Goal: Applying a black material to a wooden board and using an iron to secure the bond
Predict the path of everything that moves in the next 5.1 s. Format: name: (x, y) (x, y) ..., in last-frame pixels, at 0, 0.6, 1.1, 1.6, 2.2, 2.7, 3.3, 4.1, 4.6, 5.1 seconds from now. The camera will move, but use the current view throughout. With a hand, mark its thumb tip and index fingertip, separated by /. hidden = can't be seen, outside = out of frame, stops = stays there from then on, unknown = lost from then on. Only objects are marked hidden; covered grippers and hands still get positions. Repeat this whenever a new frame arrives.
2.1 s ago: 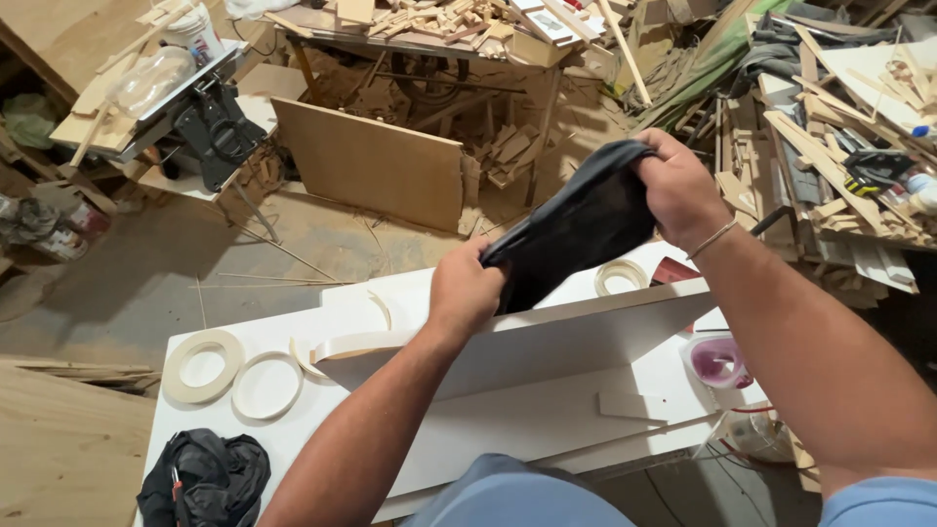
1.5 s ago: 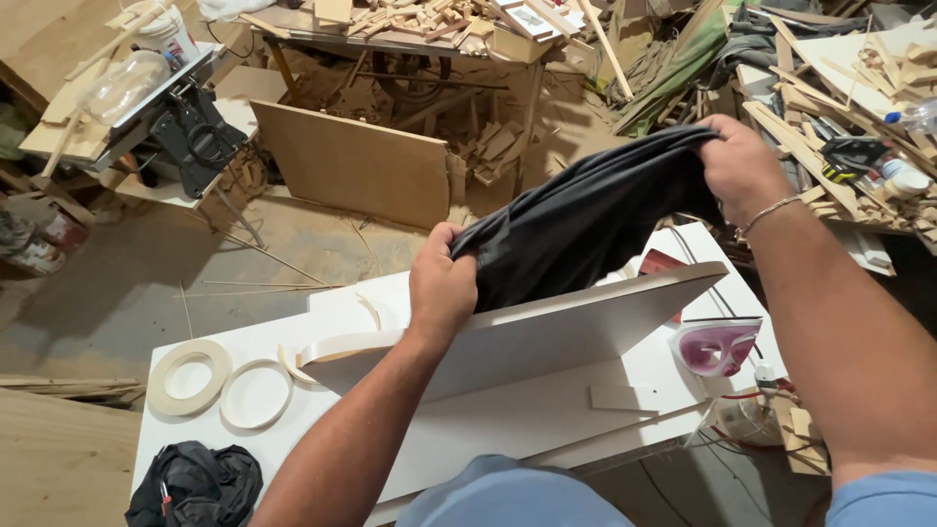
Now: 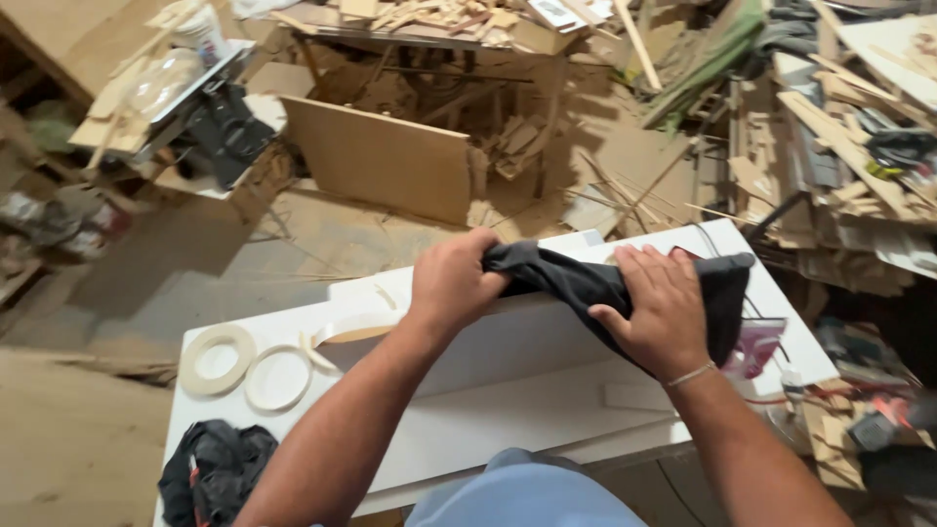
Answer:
black cloth: (593, 290) (541, 282) (526, 280) (536, 325) (539, 326) (537, 330) (539, 329) (549, 335) (547, 335) (528, 342)
white wooden board: (512, 344) (481, 349) (480, 349) (385, 386) (367, 391) (370, 390) (369, 399) hidden hidden hidden
left hand: (500, 272)/(497, 254) (334, 259)/(351, 238) (317, 245)/(323, 248) (341, 336)/(320, 332) (346, 334)/(346, 345) (302, 344)/(304, 343) (301, 345)/(292, 324) (460, 332)/(444, 323) stops
right hand: (586, 316)/(618, 248) (587, 308)/(611, 253) (593, 309)/(611, 254) (592, 312)/(612, 256) (593, 311)/(613, 256) (595, 313)/(617, 259) (597, 316)/(616, 262) (780, 272)/(769, 277) (807, 231)/(804, 240) (626, 322)/(647, 299)

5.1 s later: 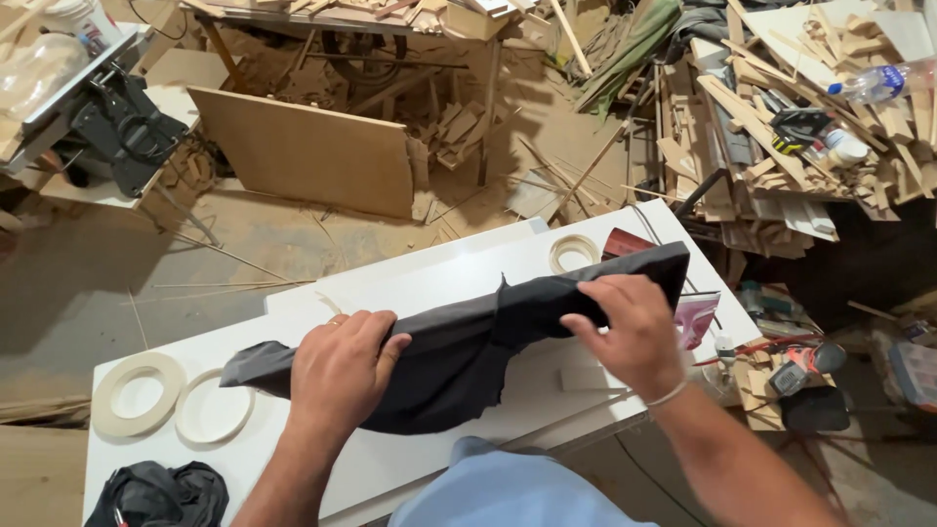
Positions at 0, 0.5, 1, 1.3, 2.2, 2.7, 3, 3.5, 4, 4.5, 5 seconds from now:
black cloth: (476, 340) (472, 339) (491, 334) (483, 347) (505, 348) (503, 348) (496, 335) (509, 340) stops
left hand: (402, 334)/(384, 335) (407, 338)/(394, 321) (406, 337)/(388, 333) (404, 335)/(385, 335) (336, 363)/(321, 359) (249, 368)/(243, 369) (243, 356)/(240, 383) (235, 358)/(240, 374) (230, 352)/(236, 370) (228, 355)/(234, 370) (227, 364)/(231, 381)
right hand: (571, 309)/(589, 284) (594, 359)/(578, 332) (682, 277)/(687, 258) (699, 275)/(696, 263) (628, 272)/(623, 262) (638, 263)/(643, 254) (636, 260)/(640, 253) (645, 259)/(646, 249) (657, 262)/(657, 250) (668, 259)/(670, 251) (664, 252)/(667, 247)

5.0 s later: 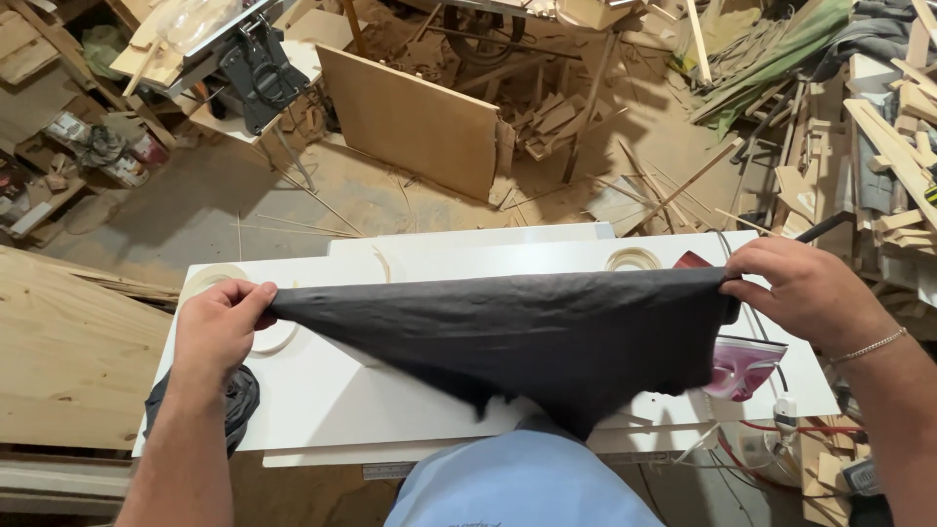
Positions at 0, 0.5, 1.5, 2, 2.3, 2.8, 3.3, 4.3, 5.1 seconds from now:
black cloth: (527, 334) (519, 321) (539, 331) (540, 340) (540, 335) (552, 336) (538, 337) (515, 328) (491, 308)
white wooden board: (366, 359) (379, 353) hidden hidden hidden hidden hidden hidden (344, 351)
left hand: (270, 285)/(270, 301) (276, 286)/(273, 297) (277, 284)/(275, 297) (278, 283)/(274, 297) (386, 252)/(377, 237) (589, 288)/(578, 284) (582, 285)/(584, 272) (584, 284)/(587, 266) (368, 291)/(345, 298)
right hand: (727, 286)/(732, 280) (725, 286)/(733, 279) (737, 262)/(740, 260) (740, 263)/(741, 260) (743, 264)/(739, 260) (744, 261)/(739, 259) (656, 277)/(656, 267) (576, 321)/(608, 257) (576, 305)/(604, 260)

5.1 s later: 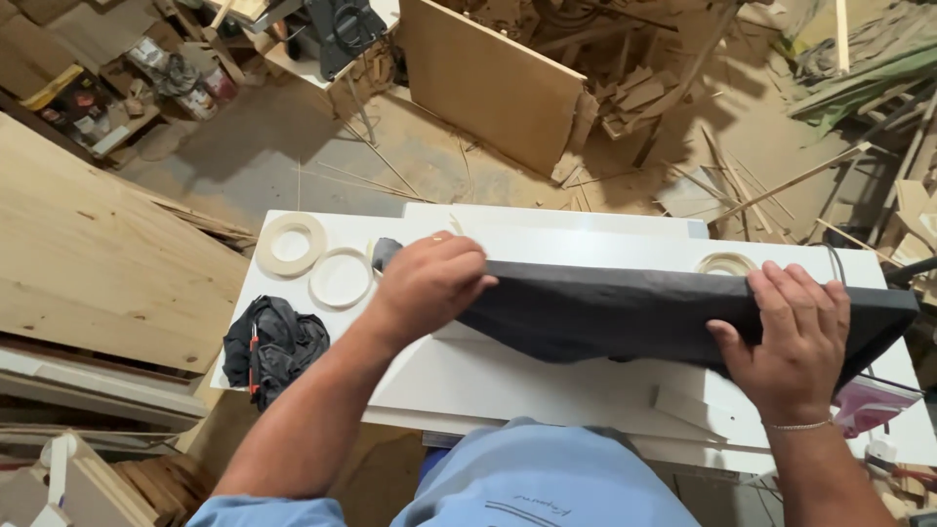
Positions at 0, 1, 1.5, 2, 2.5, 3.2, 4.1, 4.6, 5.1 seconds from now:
black cloth: (622, 310) (592, 304) (674, 337) (709, 328) (709, 329) (667, 335) (648, 335) (628, 319) (615, 322)
pink clothes iron: (873, 405) (873, 405) (873, 405) (873, 405) (844, 405) outside (906, 297) (901, 299) (825, 297)
left hand: (495, 274)/(469, 278) (407, 273)/(386, 265) (713, 310)/(707, 239) (729, 306)/(712, 283) (738, 301)/(714, 280) (731, 303)/(689, 293) (707, 301)/(685, 278) (603, 301)/(558, 275) (605, 302)/(559, 278)
right hand: (713, 320)/(755, 276) (710, 325)/(762, 270) (716, 329)/(765, 279) (765, 347)/(804, 296) (829, 416)/(869, 423) outside (874, 249)/outside (896, 251)/outside (806, 242)/(850, 258)

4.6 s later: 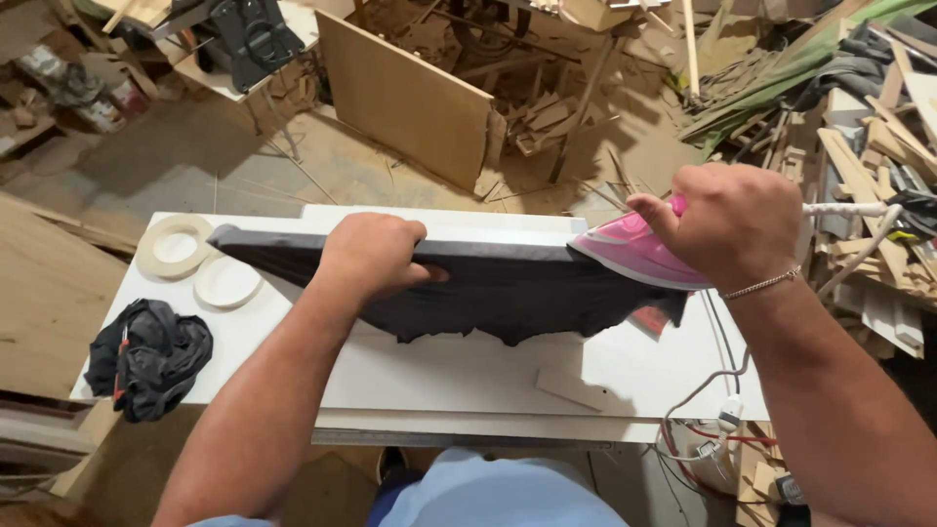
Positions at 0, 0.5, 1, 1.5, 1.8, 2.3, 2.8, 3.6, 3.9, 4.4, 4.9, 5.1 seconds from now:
black cloth: (468, 293) (454, 295) (442, 285) (453, 281) (458, 285) (464, 292) (458, 298) (456, 298) (450, 298) (457, 294) (454, 300) (430, 298)
pink clothes iron: (647, 249) (591, 250) (578, 244) (605, 249) (620, 251) (646, 256) (613, 252) (596, 249) (560, 248) (666, 248) (594, 249) (563, 246)
left hand: (443, 276)/(404, 255) (441, 276)/(403, 257) (439, 269)/(395, 250) (433, 268)/(393, 243) (439, 269)/(392, 250) (444, 274)/(401, 255) (429, 273)/(407, 249) (421, 273)/(402, 253) (421, 272)/(401, 254) (426, 273)/(401, 250) (435, 275)/(411, 240) (427, 254)/(418, 226)
right hand: (636, 207)/(694, 225) (564, 201)/(620, 221) (546, 190)/(617, 211) unknown

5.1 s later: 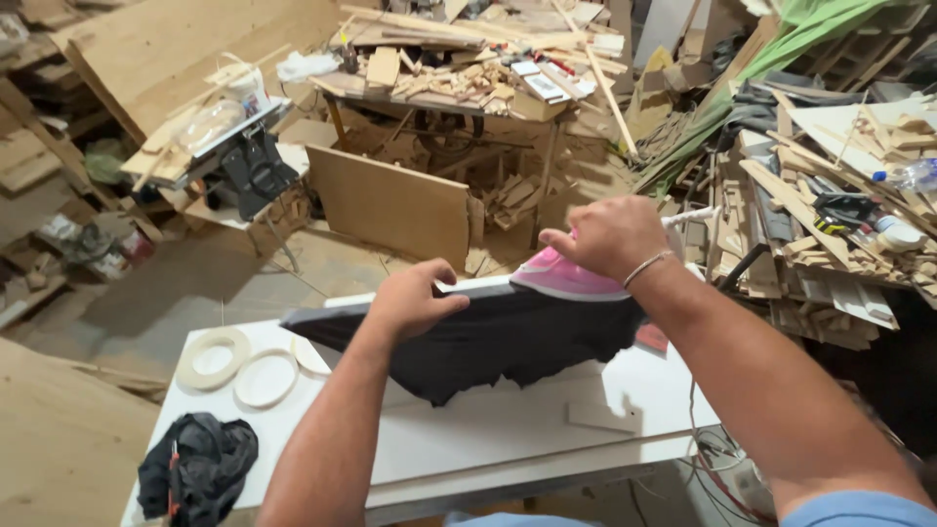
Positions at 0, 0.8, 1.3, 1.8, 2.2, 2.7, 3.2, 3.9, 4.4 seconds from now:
black cloth: (476, 340) (473, 345) (481, 345) (492, 362) (480, 357) (494, 351) (491, 346) stops
pink clothes iron: (575, 272) (530, 283) (532, 284) (534, 283) (539, 287) (541, 286) (541, 284) (583, 282) (613, 280)
left hand: (468, 302)/(454, 283) (459, 310)/(453, 299) (461, 312)/(454, 299) stops
right hand: (544, 240)/(583, 238) (504, 249)/(544, 248) (505, 249)/(545, 247) (508, 247)/(544, 247) (510, 250)/(545, 248) (511, 251)/(548, 250) (510, 249)/(548, 248) (555, 257)/(588, 257) (591, 250)/(629, 253)

